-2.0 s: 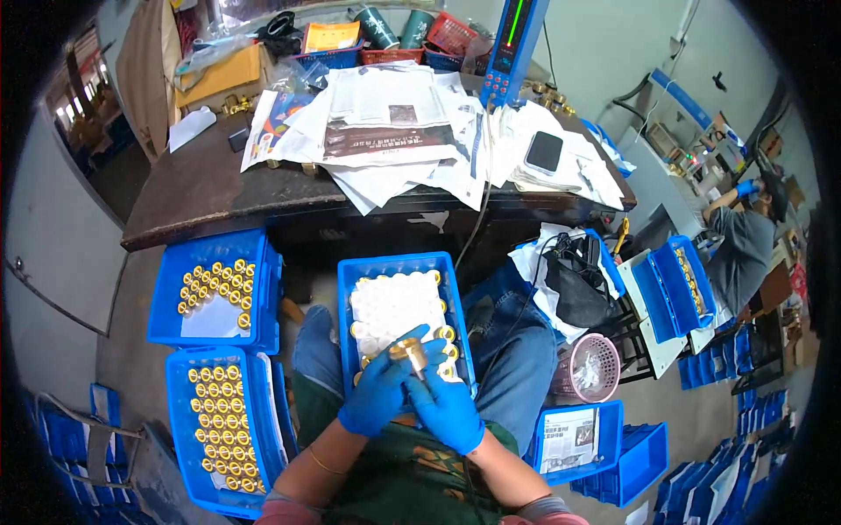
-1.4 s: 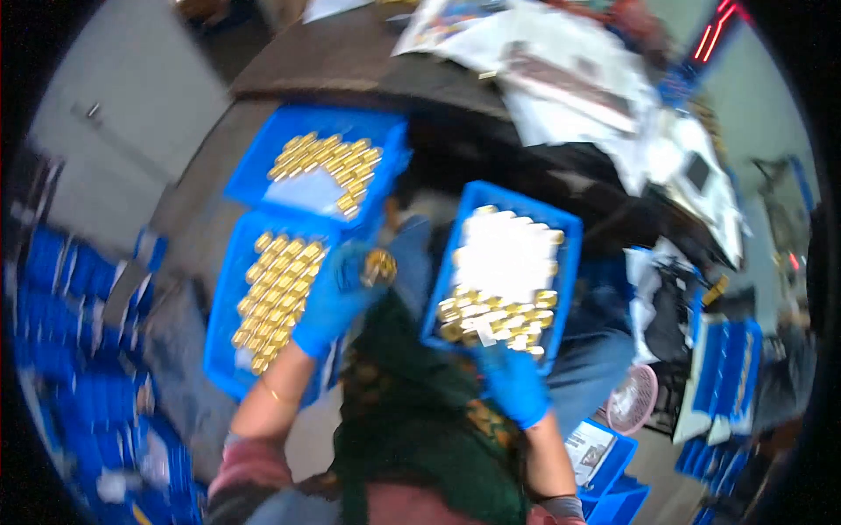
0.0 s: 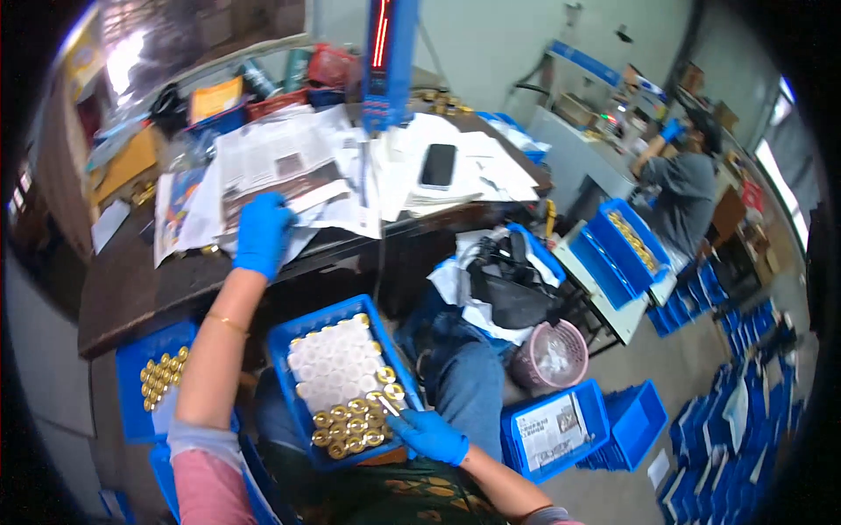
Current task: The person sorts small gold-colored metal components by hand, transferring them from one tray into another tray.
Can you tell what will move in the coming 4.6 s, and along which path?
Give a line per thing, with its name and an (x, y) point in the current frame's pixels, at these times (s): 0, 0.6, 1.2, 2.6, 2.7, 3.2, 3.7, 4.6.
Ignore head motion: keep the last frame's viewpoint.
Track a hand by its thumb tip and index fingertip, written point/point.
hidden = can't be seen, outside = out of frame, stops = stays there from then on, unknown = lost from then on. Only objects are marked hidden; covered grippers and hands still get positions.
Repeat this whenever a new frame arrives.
metal gauge probe with cable: (388, 406) (384, 414) (392, 393) (394, 382) (394, 384) (376, 382) (382, 384) (391, 386)
white paper liner sheet: hidden hidden (290, 276) (233, 262) (237, 280) (227, 477) (221, 507) (218, 509)
large white paper sheet: (300, 240) (300, 240) (302, 254) (274, 233) (283, 237) (259, 267) stops
stack of folded newspapers: (279, 168) (284, 150) stops
left hand: (294, 226)/(289, 221) (243, 141)/(243, 137) (291, 278)/(274, 236) (204, 287)/(204, 273) (197, 321)/(200, 311) outside/(188, 512) (219, 509)/(200, 490) (252, 458)/(246, 443)
right hand: (390, 420)/(393, 432) (385, 433)/(389, 443) (394, 407)/(396, 425) (396, 395)/(396, 415) (394, 397)/(396, 417) (382, 392)/(388, 411) (390, 394)/(395, 413) (394, 399)/(394, 418)

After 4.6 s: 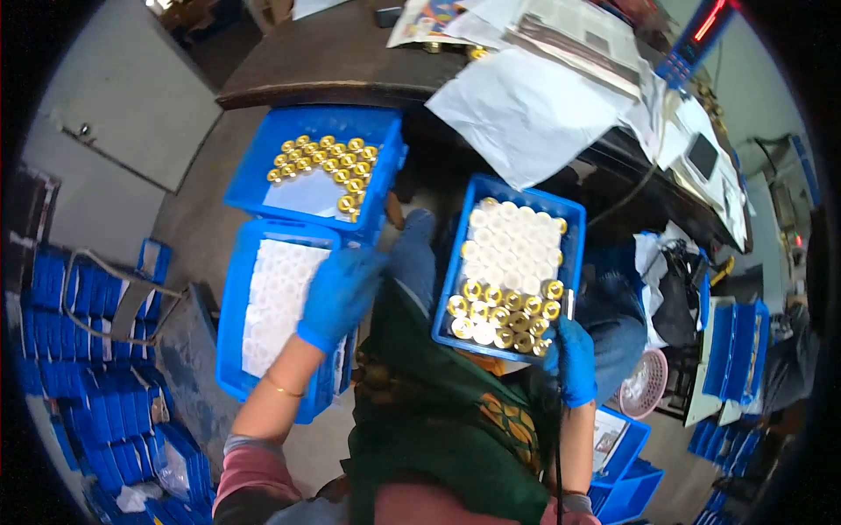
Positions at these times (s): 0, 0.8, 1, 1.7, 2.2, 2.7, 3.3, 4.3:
metal gauge probe with cable: (569, 306) (517, 320) (512, 330) (530, 339) (468, 333) (511, 329) (523, 330) (527, 328)
brass valve ball: (472, 289) (513, 280) (507, 313) (537, 323) (458, 305) (320, 262) (327, 259) (327, 259)
brass valve ball: (493, 295) (493, 295) (493, 295) (493, 295) (493, 295) (493, 295) (493, 295) (536, 302)
left hand: (377, 285)/(384, 266) (515, 295)/(517, 258) (503, 328)/(518, 297) (531, 348)/(541, 292) (460, 321)/(449, 279) (328, 264)/(318, 254) (452, 286)/(464, 275) (525, 311)/(539, 289)
right hand: (563, 320)/(548, 336) (522, 342)/(508, 362) (506, 352)/(491, 363) (509, 351)/(517, 346) (466, 352)/(471, 344) (507, 347)/(500, 362) (515, 348)/(508, 359) (513, 335)/(518, 339)

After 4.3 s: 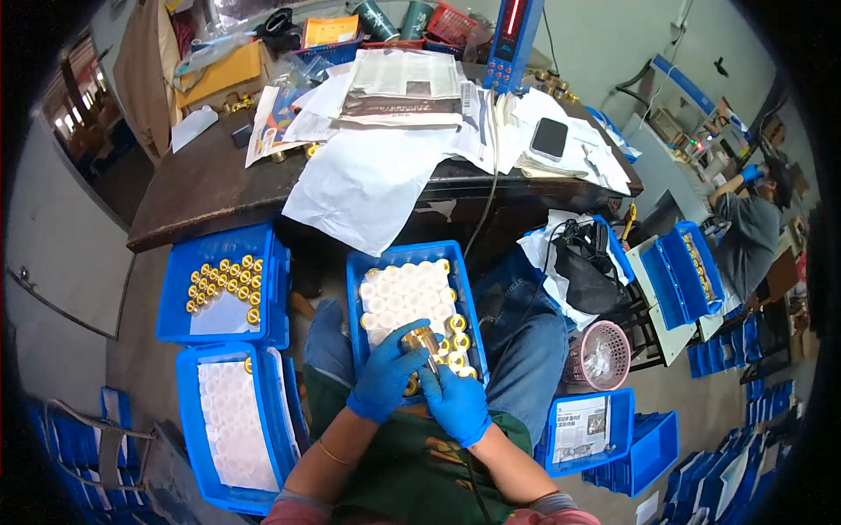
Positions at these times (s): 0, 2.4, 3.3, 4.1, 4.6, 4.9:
metal gauge probe with cable: (432, 365) (401, 399) (425, 366) (401, 373) (406, 371) (422, 369)
brass valve ball: (420, 341) (236, 365) stops
brass valve ball: (418, 348) (418, 348) (409, 349) (382, 359) (207, 375) (223, 365)
left hand: (421, 352)/(429, 329) (409, 358)/(414, 343) (424, 362)/(424, 337) (400, 378)/(384, 338) (221, 373)/(207, 359) (228, 374)/(218, 360)
right hand: (420, 376)/(431, 377) (402, 414)/(402, 418) (413, 381)/(423, 377) (391, 393)/(398, 394) (410, 386)/(417, 403) (422, 386)/(427, 402)

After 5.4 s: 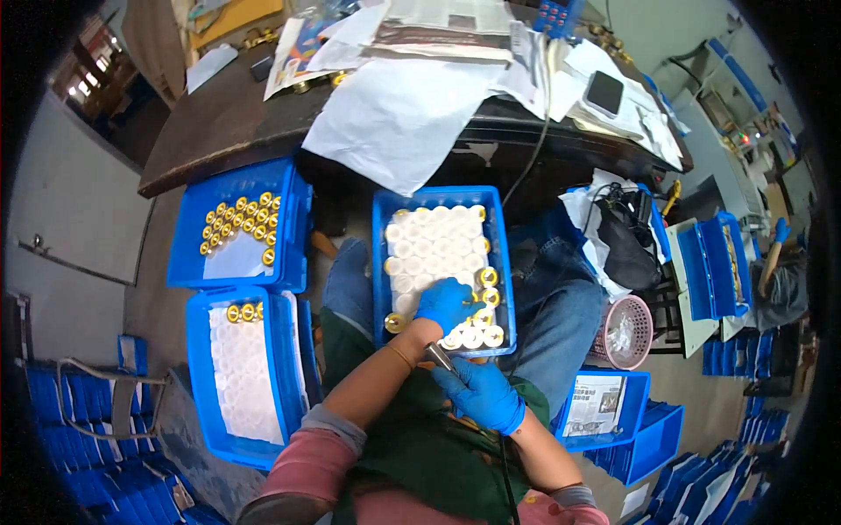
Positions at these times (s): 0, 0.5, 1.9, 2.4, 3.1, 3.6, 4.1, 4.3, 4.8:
metal gauge probe with cable: (440, 357) (466, 314) (438, 325) (453, 333) (471, 327) (462, 321) (462, 308) (458, 321) (435, 323)
brass valve ball: (469, 298) (461, 296) (227, 314) (227, 308) (218, 317) stops
brass valve ball: (488, 277) (488, 277) (488, 277) (488, 277) (478, 278) (452, 299) (453, 293) (443, 303) (242, 309)
left hand: (477, 309)/(469, 298) (459, 308)/(472, 281) (242, 322)/(225, 302) (233, 309)/(223, 291) (477, 276)/(471, 272) (464, 308)/(471, 285) (457, 308)/(464, 273) (450, 321)/(441, 275) (255, 316)/(236, 293)
right hand: (437, 376)/(439, 375) (457, 330)/(451, 346) (439, 343)/(444, 361) (449, 348)/(454, 363) (470, 349)/(467, 363) (451, 333)/(463, 334) (452, 333)/(456, 329) (447, 334)/(454, 339) (437, 341)/(443, 358)

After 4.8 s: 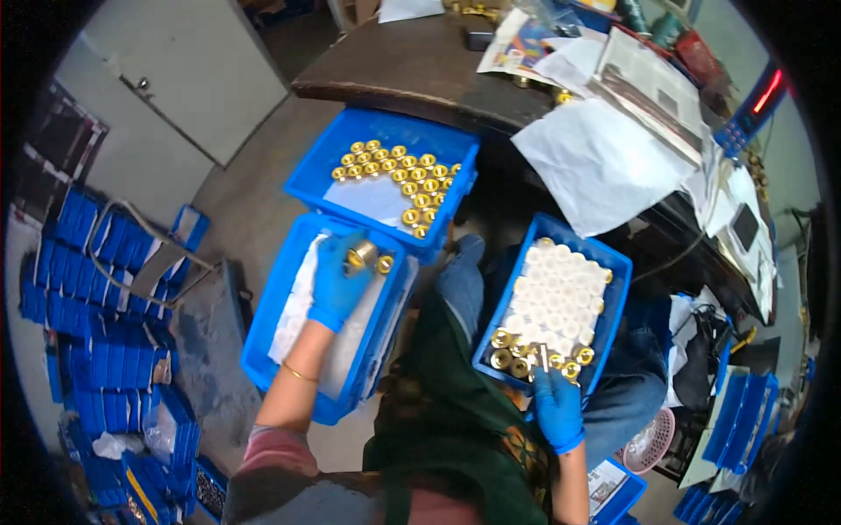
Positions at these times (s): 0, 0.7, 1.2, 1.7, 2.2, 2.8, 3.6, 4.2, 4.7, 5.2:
metal gauge probe with cable: (543, 357) (533, 371) (563, 386) (573, 366) (582, 373) (527, 363) (550, 368) (551, 380) (559, 364) (551, 372)
brass valve ball: (361, 255) (333, 248) (315, 243) stops
brass valve ball: (583, 354) (583, 354) (578, 349) (589, 345) (599, 361) (532, 344) (367, 283) stops
brass valve ball: (501, 339) (501, 339) (501, 339) (501, 339) (501, 339) (501, 339) (501, 339) (532, 345) (566, 351) (560, 356)
left hand: (367, 267)/(361, 236) (354, 238)/(355, 224) (576, 359)/(580, 337) (579, 356)/(591, 334) (579, 371)/(593, 336) (530, 371)/(533, 314) (361, 292)/(348, 254) (504, 331)/(512, 320) (563, 368)/(579, 343) (569, 372)/(581, 334)
right hand: (539, 374)/(533, 390) (526, 388)/(524, 398) (556, 404)/(543, 414) (562, 377)/(562, 379) (564, 383)/(551, 388) (514, 378)/(513, 376) (540, 386)/(534, 398) (543, 397)/(536, 411) (547, 378)/(531, 388) (534, 383)/(542, 375)

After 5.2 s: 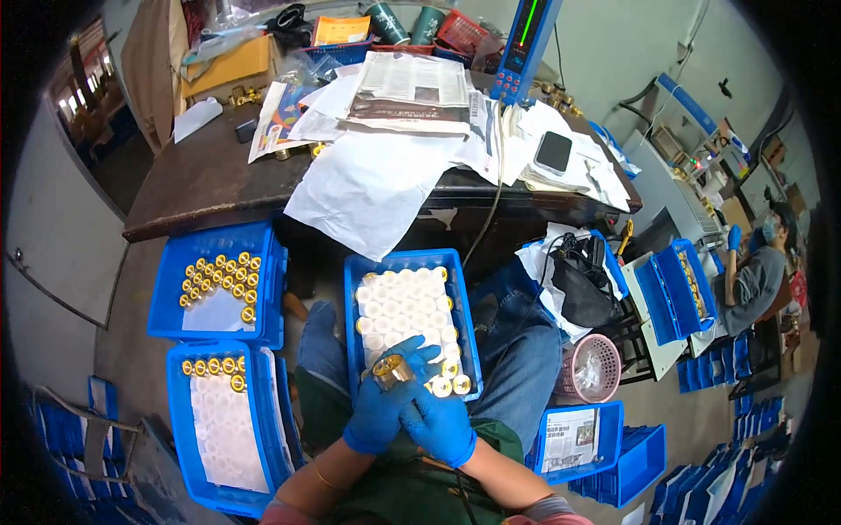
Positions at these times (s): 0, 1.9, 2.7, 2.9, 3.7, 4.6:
metal gauge probe with cable: (407, 386) (427, 384) (414, 386) (416, 381) (402, 392) (386, 414)
brass valve ball: (392, 371) (221, 382) stops
brass valve ball: hidden (385, 372) (401, 368) (405, 364) (250, 365) (209, 383)
left hand: (417, 379)/(415, 341) (394, 369)/(382, 364) (420, 380)/(411, 341) (416, 380)/(410, 345) (271, 373)/(243, 350) (387, 381)/(392, 364)
right hand: (396, 402)/(402, 392) (424, 404)/(427, 416) (406, 399)/(416, 394) (409, 398)/(418, 390) (401, 406)/(407, 410) (389, 432)/(398, 428)

